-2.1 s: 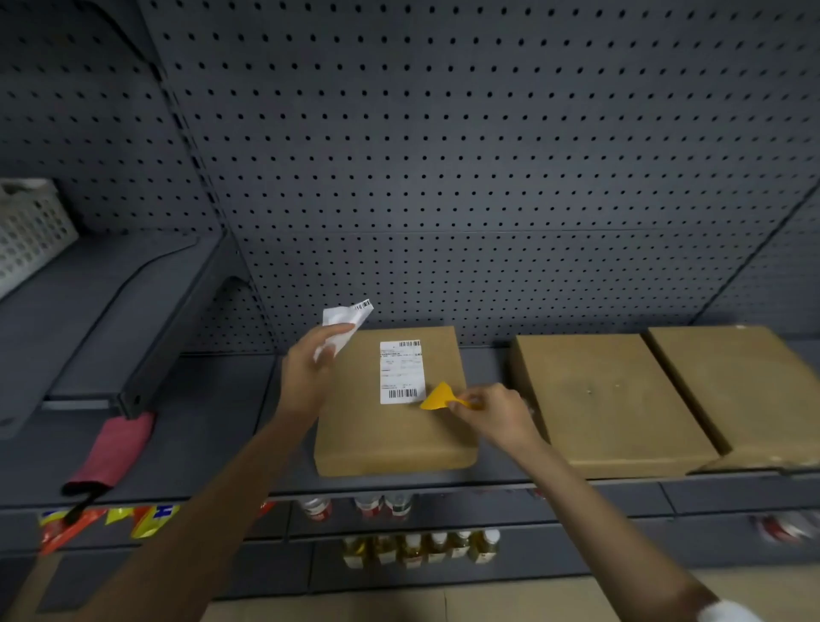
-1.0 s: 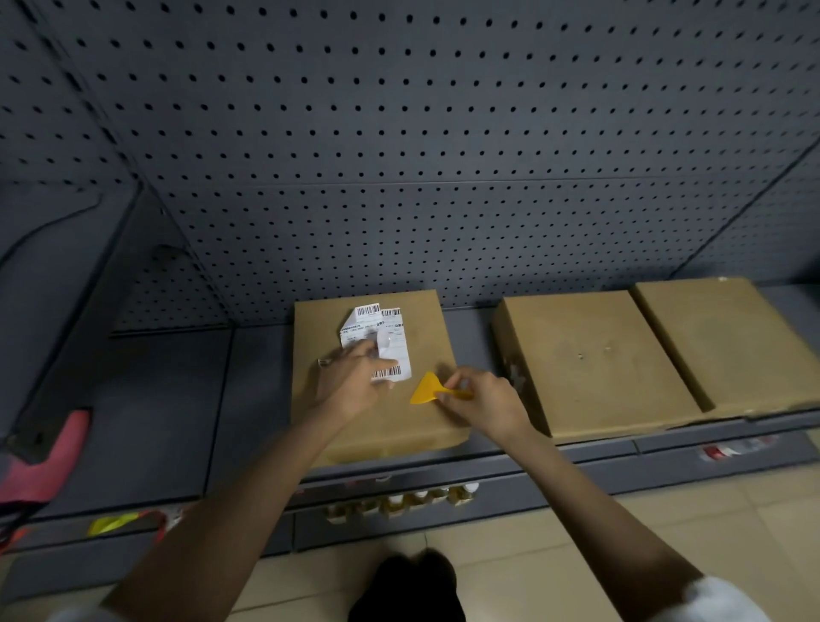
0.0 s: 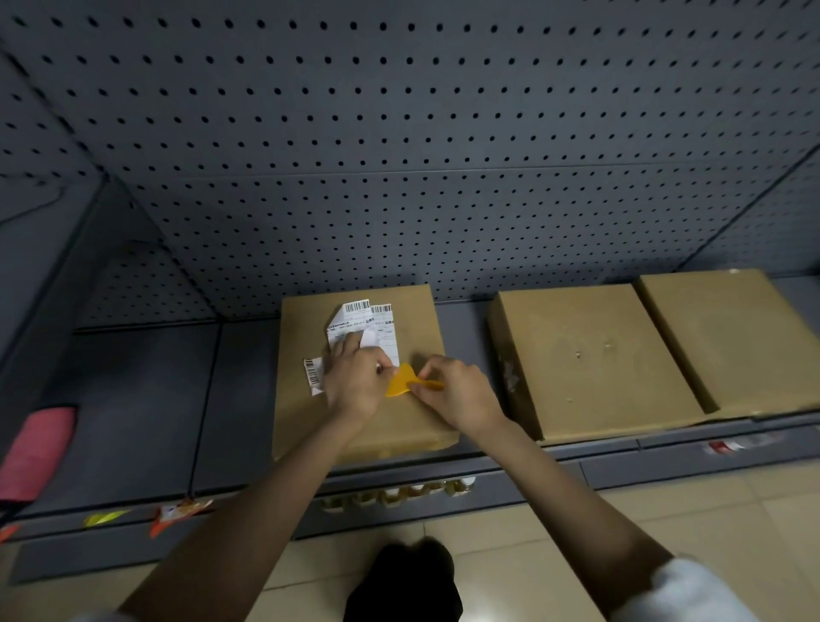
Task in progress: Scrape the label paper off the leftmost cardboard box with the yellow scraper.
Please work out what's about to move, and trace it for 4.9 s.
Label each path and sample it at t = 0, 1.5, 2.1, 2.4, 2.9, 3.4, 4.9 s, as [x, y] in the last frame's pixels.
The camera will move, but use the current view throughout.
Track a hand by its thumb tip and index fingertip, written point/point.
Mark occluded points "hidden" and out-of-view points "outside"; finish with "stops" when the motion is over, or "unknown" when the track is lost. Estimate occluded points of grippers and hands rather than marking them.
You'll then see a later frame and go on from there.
left hand: [395, 365]/[390, 366] [380, 362]/[380, 367] [373, 360]/[373, 367] [374, 360]/[373, 367] [373, 359]/[374, 366] [373, 360]/[373, 370] [380, 353]/[376, 356]

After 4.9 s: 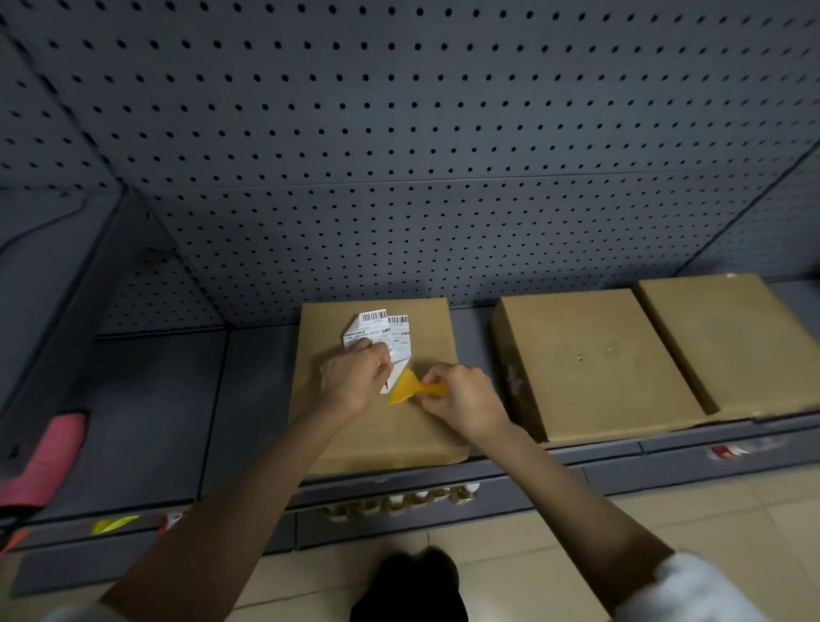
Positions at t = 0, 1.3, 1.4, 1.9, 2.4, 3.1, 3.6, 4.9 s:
yellow plastic scraper: [410, 387] [422, 384] [411, 379] [411, 379] [419, 381] [416, 375] [418, 374] [400, 369]
left hand: [386, 357]/[383, 360] [385, 354]/[380, 360] [385, 353]/[379, 359] [382, 352]/[379, 358] [382, 350]/[379, 359] [373, 354]/[377, 362] [362, 359]/[373, 363] [362, 341]/[366, 351]
right hand: [416, 396]/[422, 387] [427, 390]/[433, 385] [416, 387]/[422, 381] [418, 388]/[422, 381] [424, 387]/[429, 381] [421, 382]/[426, 379] [422, 381]/[426, 378] [405, 376]/[409, 370]

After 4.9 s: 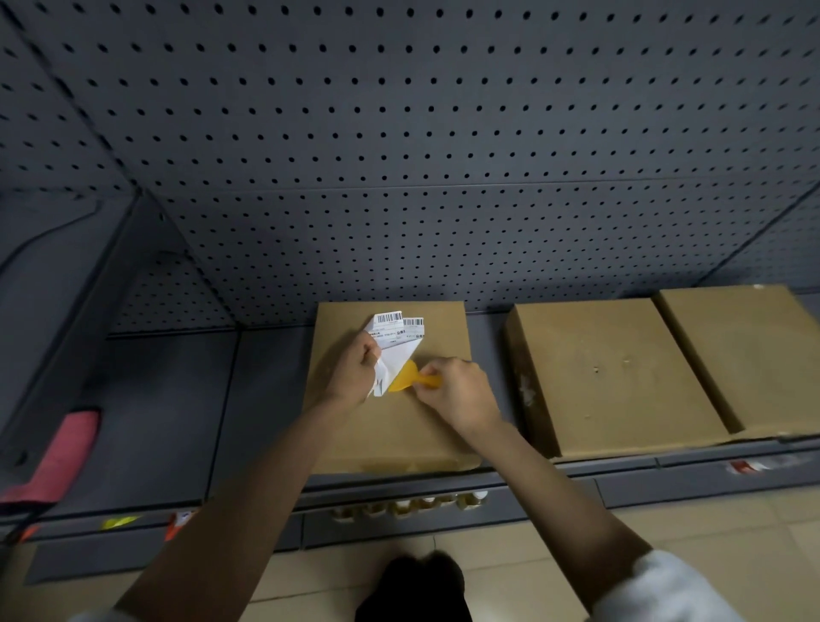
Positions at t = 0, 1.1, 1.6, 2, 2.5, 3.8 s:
yellow plastic scraper: [410, 377] [442, 389] [421, 399] [418, 392] [417, 385] [417, 378]
left hand: [372, 347]/[376, 358] [404, 366]/[397, 359] [403, 364]/[391, 369] [399, 363]/[393, 358] [394, 361]/[387, 361] [387, 350]/[382, 353]
right hand: [415, 384]/[419, 379] [448, 399]/[450, 388] [423, 407]/[429, 399] [423, 400]/[428, 392] [423, 393]/[425, 387] [422, 390]/[427, 378]

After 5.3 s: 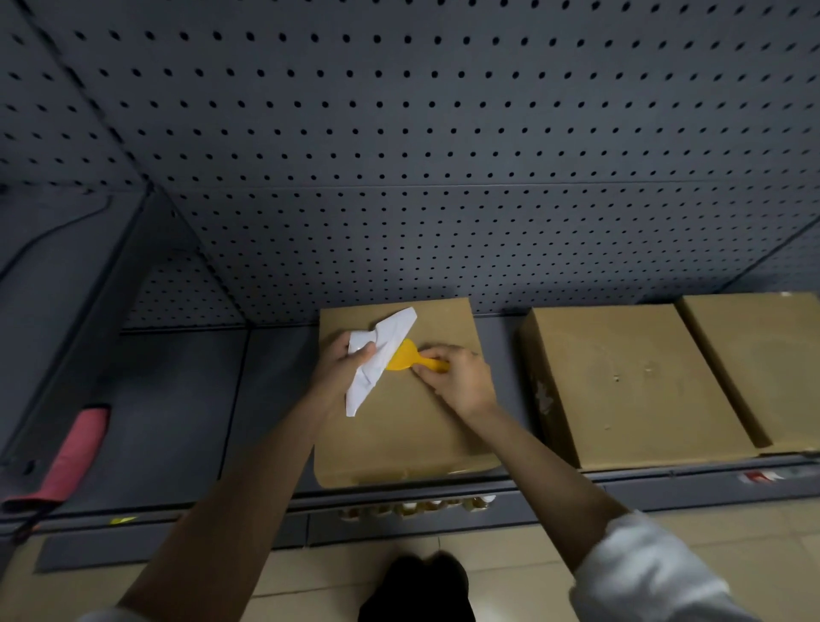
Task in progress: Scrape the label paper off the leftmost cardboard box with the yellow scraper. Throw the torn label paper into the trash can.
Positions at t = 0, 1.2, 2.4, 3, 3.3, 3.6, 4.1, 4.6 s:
yellow plastic scraper: [409, 357] [389, 363] [371, 371] [412, 360] [426, 342] [461, 322] [620, 338] outside
white barcode shipping label: [382, 355] [369, 347] [350, 340] [308, 320] [328, 288] [366, 265] [547, 278] outside
crumpled white label paper: [360, 342] [345, 336] [320, 336] [279, 323] [297, 287] [332, 261] [520, 250] outside
left hand: [373, 342]/[374, 344] [362, 337]/[363, 336] [333, 333]/[340, 326] [295, 321]/[305, 315] [309, 290]/[322, 279] [348, 262]/[360, 253] [537, 253]/[544, 251] outside
right hand: [415, 365]/[417, 357] [393, 373]/[401, 369] [375, 379]/[388, 373] [416, 373]/[424, 375] [430, 355]/[439, 354] [464, 336]/[476, 337] [619, 356]/[634, 355] outside

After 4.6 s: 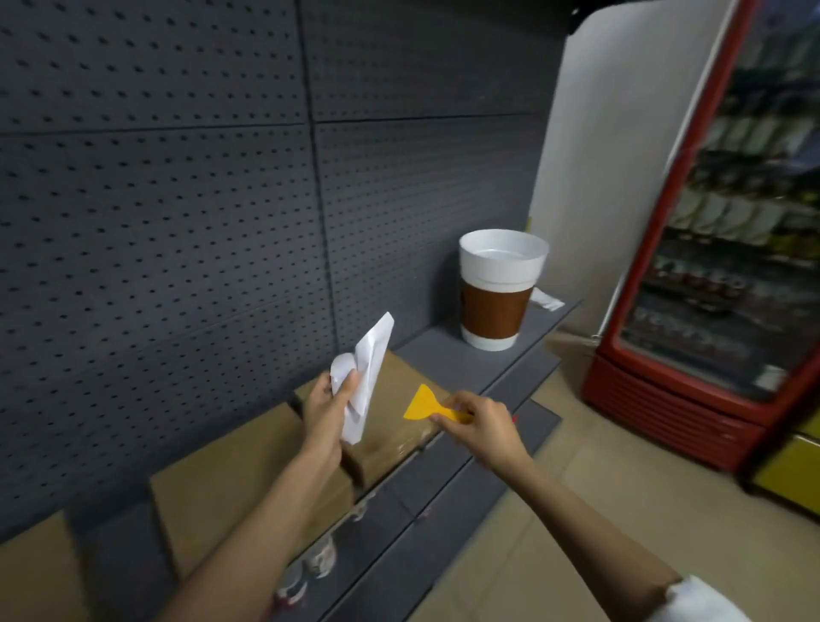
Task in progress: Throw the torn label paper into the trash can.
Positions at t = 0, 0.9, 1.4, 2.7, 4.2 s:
yellow plastic scraper: [428, 405] [544, 226] [547, 215] [408, 346] [433, 366]
white barcode shipping label: [368, 375] [504, 220] [504, 246] hidden hidden
crumpled white label paper: [342, 369] [488, 213] hidden hidden hidden
left hand: [358, 371]/[360, 372] [491, 216]/[494, 222] [497, 239]/[495, 235] [346, 361]/[347, 358] [380, 362]/[379, 357]
right hand: [431, 417]/[444, 409] [547, 232]/[552, 232] [552, 219]/[555, 221] [419, 352]/[419, 349] [439, 371]/[441, 366]

